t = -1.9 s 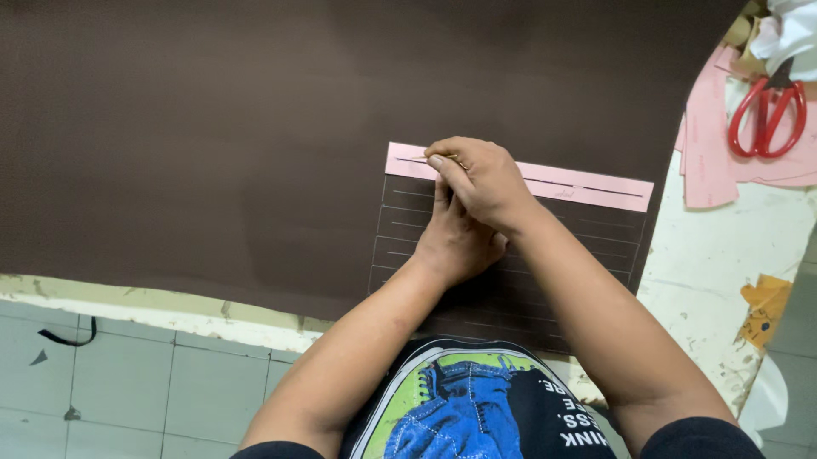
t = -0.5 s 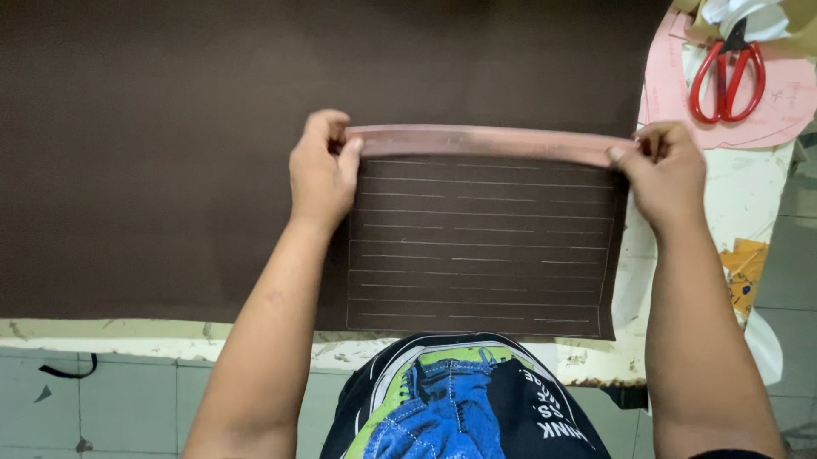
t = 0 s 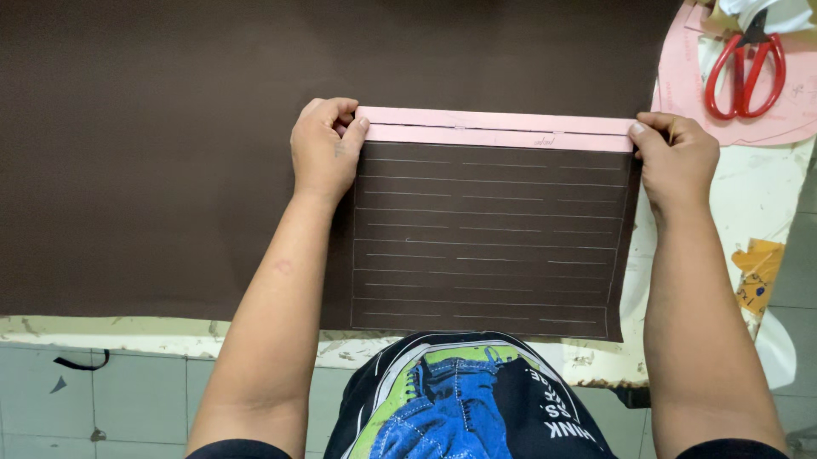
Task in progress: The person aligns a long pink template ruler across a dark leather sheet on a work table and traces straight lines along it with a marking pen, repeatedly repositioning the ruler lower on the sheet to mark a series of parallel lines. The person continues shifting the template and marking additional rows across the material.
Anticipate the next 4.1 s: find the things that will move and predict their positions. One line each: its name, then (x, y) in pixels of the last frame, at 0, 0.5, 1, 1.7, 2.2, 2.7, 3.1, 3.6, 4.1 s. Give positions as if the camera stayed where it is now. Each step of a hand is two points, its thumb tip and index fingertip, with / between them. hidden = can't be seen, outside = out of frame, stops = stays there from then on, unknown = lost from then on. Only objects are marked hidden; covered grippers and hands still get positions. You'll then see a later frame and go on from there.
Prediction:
thin gold marking pen: (661, 133) (664, 138) (663, 141) (661, 139) (683, 114) (382, 114) (380, 90) (500, 99) (682, 119)
left hand: (362, 120)/(355, 108) (360, 118)/(354, 109) (356, 118)/(354, 108) (359, 121)/(356, 111) (485, 184)/(478, 138) (488, 183)/(473, 134) (504, 177)/(481, 126) (505, 179)/(512, 135) (486, 180)/(493, 134)
right hand: (634, 122)/(639, 114) (638, 127)/(639, 115) (636, 132)/(640, 119) (633, 135)/(638, 118) (659, 107)/(657, 101) (375, 113)/(379, 110) (368, 97)/(375, 93) (495, 99)/(500, 91) (684, 120)/(676, 125)

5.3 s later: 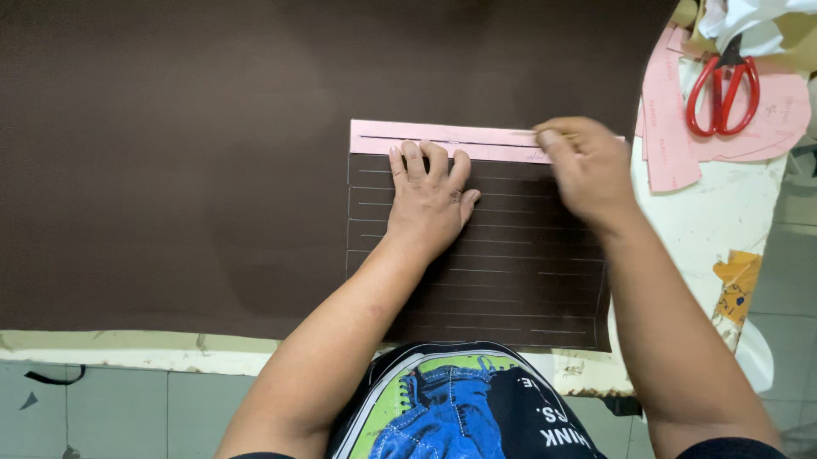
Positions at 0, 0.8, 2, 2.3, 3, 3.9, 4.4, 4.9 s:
long pink slotted template strip: (486, 144) (486, 144) (486, 144) (491, 143) (489, 114) stops
thin gold marking pen: (557, 134) (582, 133) (548, 140) (633, 153) (656, 116) (653, 123) stops
left hand: (475, 193)/(457, 149) (478, 193)/(462, 150) (453, 184)/(453, 151) (372, 157)/(368, 118) (353, 103)/(343, 86) (345, 105)/(348, 88) stops
right hand: (548, 136)/(541, 135) (565, 128)/(563, 131) (556, 127)/(542, 125) (610, 161)/(618, 132) (619, 113)/(629, 105) stops

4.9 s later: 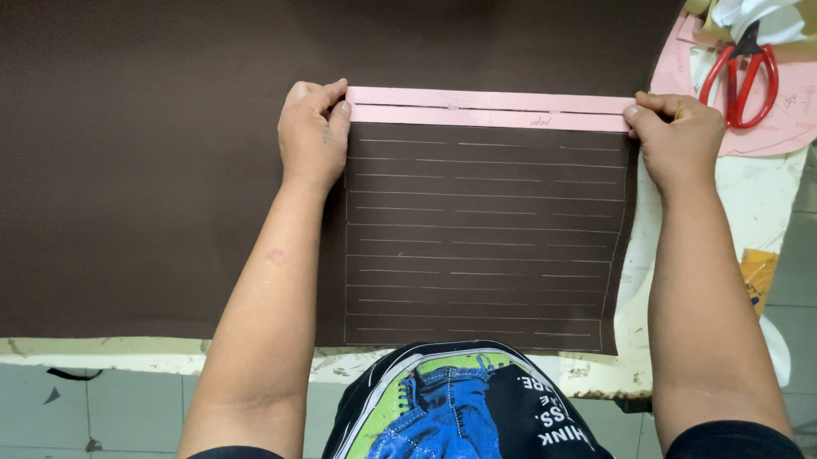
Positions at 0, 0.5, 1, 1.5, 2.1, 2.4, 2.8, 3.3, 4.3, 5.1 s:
thin gold marking pen: (664, 113) (669, 94) (375, 97) (368, 75) (532, 84) (660, 90) (663, 118) (640, 105) (580, 96) (395, 102)
left hand: (344, 103)/(345, 86) (483, 160)/(481, 117) (486, 153)/(467, 108) (493, 157)/(476, 112) (495, 159)/(509, 113) (487, 160)/(500, 112) (479, 158)/(492, 114) (480, 158)/(493, 113) (483, 165)/(468, 115) (478, 167)/(465, 121)
right hand: (629, 103)/(637, 92) (630, 108)/(658, 86) (367, 92)/(372, 87) (354, 74)/(361, 70) (526, 82)/(530, 77) (658, 87)/(653, 88) (669, 114)/(661, 117) (635, 101)/(634, 103) (576, 90)/(578, 93) (389, 100)/(384, 93)

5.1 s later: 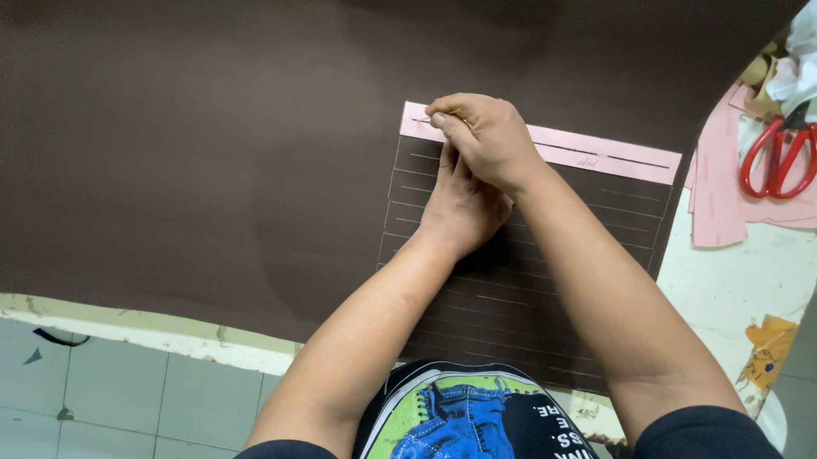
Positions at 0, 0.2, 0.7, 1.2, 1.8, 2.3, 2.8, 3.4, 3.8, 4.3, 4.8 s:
long pink slotted template strip: (540, 144) (540, 144) (540, 144) (551, 116) stops
thin gold marking pen: (440, 121) (463, 118) (654, 139) (714, 149) (707, 141) (707, 145) (702, 149) (701, 149) (700, 148) (726, 121) (418, 83)
left hand: (506, 194)/(500, 148) (510, 196)/(500, 154) (452, 153)/(463, 110) (402, 91)/(395, 68) (389, 86)/(400, 63) (391, 92)/(397, 69) (390, 93)/(396, 69) (392, 96)/(395, 71) (492, 154)/(502, 115) (521, 163)/(527, 115) (518, 150)/(505, 113)
right hand: (436, 119)/(430, 111) (453, 119)/(454, 117) (626, 156)/(641, 132) (667, 150)/(694, 141) (668, 130)/(682, 117) (681, 130)/(680, 114) (665, 137)/(678, 119) (666, 142)/(679, 124) (663, 139)/(678, 122) (686, 122)/(697, 102) (407, 72)/(412, 73)

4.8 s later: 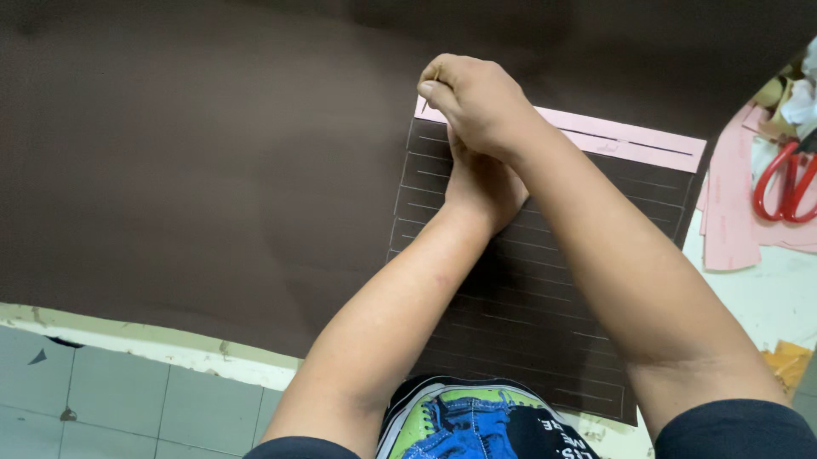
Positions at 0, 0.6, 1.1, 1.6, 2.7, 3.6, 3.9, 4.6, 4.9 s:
thin gold marking pen: (430, 93) (434, 70) (619, 111) (726, 140) (639, 129) (460, 101) (458, 106) (618, 263) (576, 338)
left hand: (528, 161)/(516, 123) (536, 178)/(531, 116) (542, 174)/(551, 126) (526, 173)/(535, 126) (529, 173)/(539, 125) (526, 180)/(516, 122) (523, 182)/(514, 127) (513, 167)/(516, 117) (412, 176)/(415, 134)
right hand: (420, 83)/(425, 83) (423, 62)/(428, 61) (618, 107)/(619, 109) (733, 143)/(723, 146) (643, 121)/(640, 127) (464, 102)/(458, 97) (458, 103)/(455, 97) (606, 267)/(607, 245) (559, 337)/(568, 316)

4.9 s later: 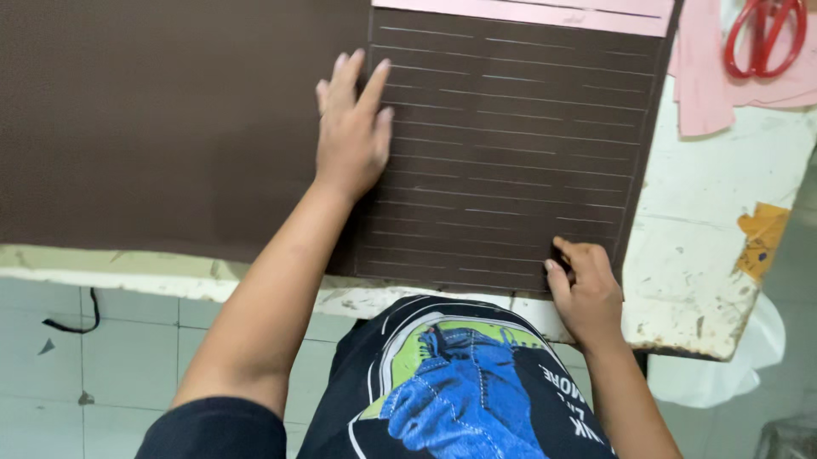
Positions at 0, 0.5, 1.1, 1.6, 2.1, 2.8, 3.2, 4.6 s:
thin gold marking pen: (564, 259) (412, 233) (416, 201) (411, 178) (418, 131) (427, 77) (427, 55) (611, 132)
left hand: (386, 113)/(383, 65) (316, 185)/(287, 151) (322, 188)/(293, 151) (315, 201)/(286, 165) (316, 213)/(288, 177) (317, 218)/(289, 182) (316, 220)/(287, 185) (358, 153)/(341, 119)
right hand: (549, 260)/(556, 239) (419, 245)/(400, 223) (412, 214)/(402, 180) (402, 187)/(402, 157) (404, 144)/(411, 107) (409, 98)/(422, 58) (409, 71)/(424, 30) (592, 138)/(605, 126)

